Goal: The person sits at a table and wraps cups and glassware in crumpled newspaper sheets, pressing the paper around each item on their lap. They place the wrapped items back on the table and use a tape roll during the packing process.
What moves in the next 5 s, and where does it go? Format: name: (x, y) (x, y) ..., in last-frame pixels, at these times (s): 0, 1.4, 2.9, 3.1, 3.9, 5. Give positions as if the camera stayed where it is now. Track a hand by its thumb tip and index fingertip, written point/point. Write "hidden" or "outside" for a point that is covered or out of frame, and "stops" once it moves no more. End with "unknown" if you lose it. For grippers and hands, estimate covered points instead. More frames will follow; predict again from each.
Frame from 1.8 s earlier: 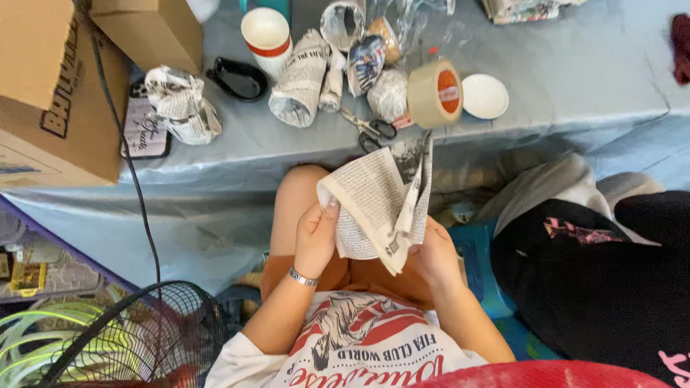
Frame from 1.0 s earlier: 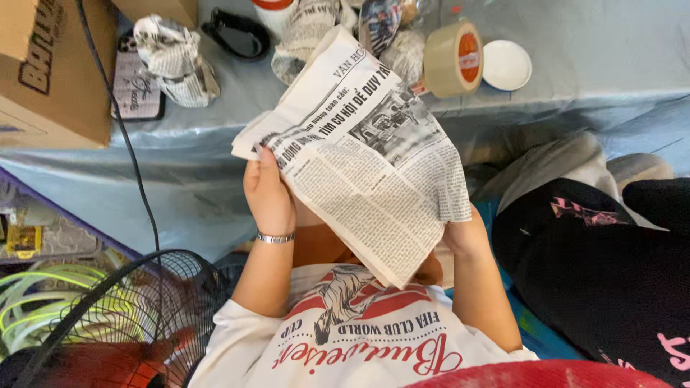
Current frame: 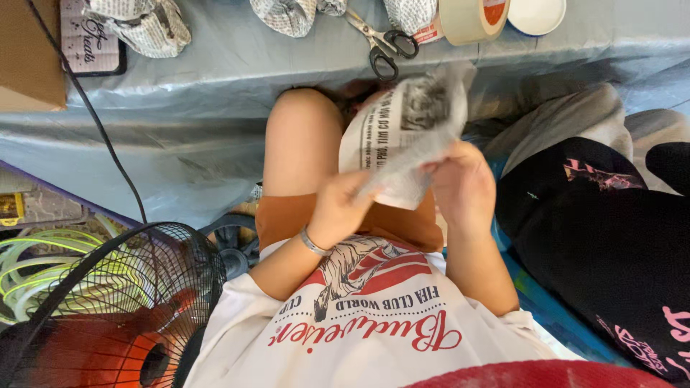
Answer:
newspaper sheet: (401, 135) (415, 114) (352, 127) (357, 137) (374, 158) (418, 148)
pale green ceramic dish: hidden hidden hidden outside (405, 166) (431, 161)
left hand: (381, 183)/(380, 171) (307, 153)/(314, 146) (242, 91)/(242, 88) (250, 96)/(249, 94) (289, 117)/(285, 118) (379, 204)/(383, 183)
right hand: (461, 168)/(438, 143) (518, 139)/(508, 140) unknown

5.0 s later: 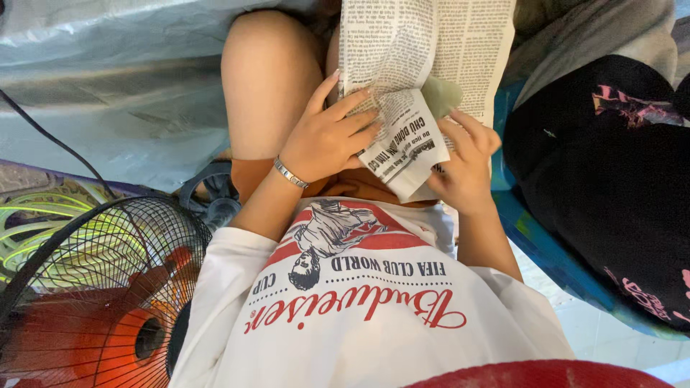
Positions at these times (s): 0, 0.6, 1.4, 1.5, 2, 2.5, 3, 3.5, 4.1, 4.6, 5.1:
newspaper sheet: (415, 81) (419, 90) (411, 99) (410, 100) (419, 85) (414, 95) (405, 83) (404, 80) (414, 88) (411, 93) (375, 84)
left hand: (370, 155)/(373, 129) (377, 140)/(372, 131) (374, 149)/(382, 138) (373, 146)/(379, 138) (372, 148)/(373, 146) (363, 146)/(363, 148) (377, 168)/(363, 145) (369, 110)/(356, 125) (376, 145)/(379, 106) (366, 132)/(380, 112) (359, 132)/(367, 122)
right hand: (421, 165)/(432, 138) (393, 167)/(395, 145) (446, 170)/(462, 149) (468, 159)/(466, 151) (438, 112)/(499, 103) (416, 133)/(417, 117) (385, 143)/(401, 105) (386, 142)/(389, 100) (395, 147)/(392, 129) (437, 124)/(443, 97) (380, 167)/(377, 118)

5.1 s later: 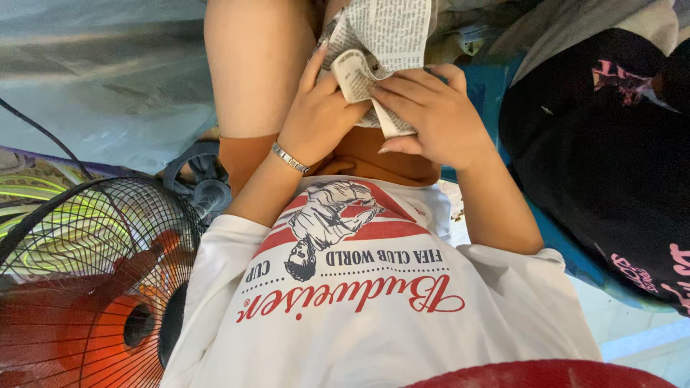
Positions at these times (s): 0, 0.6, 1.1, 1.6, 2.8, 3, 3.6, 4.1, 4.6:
newspaper sheet: (377, 54) (370, 53) (364, 56) (409, 108) (397, 155) (404, 148) (416, 80) (483, 79) (458, 58)
left hand: (359, 107)/(368, 97) (361, 112)/(383, 87) (362, 114)/(376, 96) (385, 175)/(387, 170) (379, 188)/(393, 154) (384, 181)/(390, 164) (399, 109)/(406, 91) (466, 123)/(469, 113) (455, 86)/(449, 81)
right hand: (382, 145)/(379, 92) (381, 139)/(381, 114) (377, 141)/(387, 128) (442, 159)/(439, 74) (425, 183)/(416, 165) (439, 166)/(438, 145) (433, 156)/(428, 155) (439, 184)/(435, 183) (422, 129)/(416, 124)

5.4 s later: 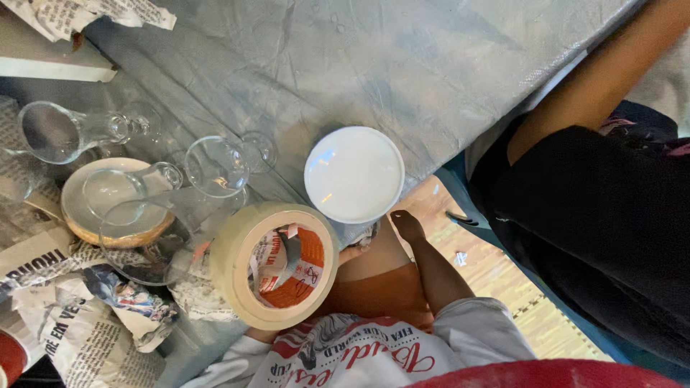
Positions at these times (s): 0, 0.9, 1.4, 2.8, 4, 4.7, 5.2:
newspaper sheet: (361, 234) (355, 285) (323, 309) (297, 358) (291, 343) (250, 345) (266, 332)
left hand: (359, 249)/(353, 231) (348, 323)/(352, 306) (319, 338)/(319, 320) (292, 380)/(295, 357) (297, 386)/(291, 359) (260, 374)/(254, 355) (275, 365)/(270, 345)
right hand: (388, 209)/(374, 196) (395, 259)/(389, 246) (388, 306)/(378, 295) (353, 365)/(346, 339) (320, 375)/(344, 320) (294, 387)/(308, 330) (302, 369)/(325, 313)

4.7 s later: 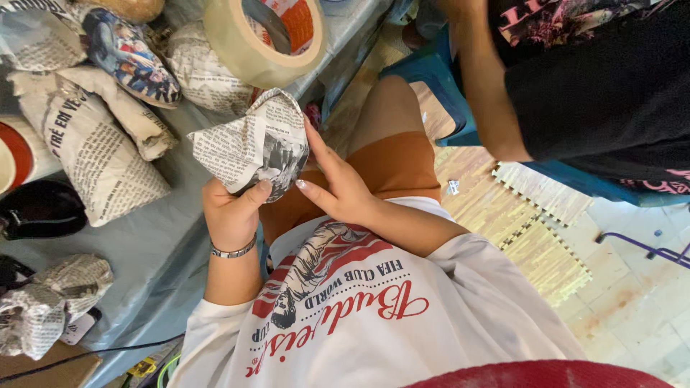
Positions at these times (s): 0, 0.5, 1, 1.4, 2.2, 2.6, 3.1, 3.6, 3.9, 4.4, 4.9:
newspaper sheet: (254, 145) (269, 138) (278, 162) (318, 200) (306, 208) (310, 211) (318, 213) (245, 224) (281, 225) (252, 201) (301, 174)
left hand: (267, 184)/(260, 168) (280, 176)/(273, 158) (288, 200)/(280, 179) (297, 231)/(296, 195) (285, 225)/(269, 193) (284, 222)/(292, 203) (306, 217)/(312, 211) (216, 234)/(224, 220) (256, 228)/(264, 224) (286, 219)/(269, 226) (330, 210)/(316, 193)
right hand: (299, 185)/(307, 121) (306, 178)/(322, 116) (325, 181)/(332, 124) (362, 203)/(347, 176) (347, 210)/(326, 191) (347, 210)/(341, 197) (329, 198)/(339, 197) (256, 197)/(281, 198) (289, 203)/(314, 201) (302, 210)/(273, 177) (340, 180)/(338, 175)

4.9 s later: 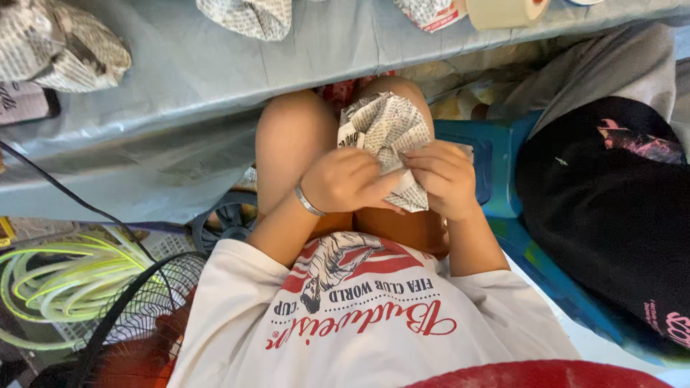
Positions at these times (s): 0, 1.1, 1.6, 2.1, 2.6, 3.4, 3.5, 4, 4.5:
newspaper sheet: (386, 145) (388, 144) (395, 174) (395, 159) (393, 188) (388, 162) (382, 165) (373, 147) (352, 124)
left hand: (394, 198)/(399, 171) (373, 168)/(376, 148) (367, 161)/(380, 135) (346, 166)/(362, 153) (358, 164)/(364, 181) (319, 142)/(352, 149) (310, 143)/(341, 156) (299, 127)/(333, 139) (297, 124)/(315, 112)
right hand: (409, 178)/(414, 172) (424, 197)/(412, 177) (438, 180)/(435, 177) (419, 177)/(414, 155) (458, 149)/(434, 159) (454, 142)/(422, 128) (448, 140)/(418, 128) (442, 109)/(410, 107) (422, 53)/(386, 64)

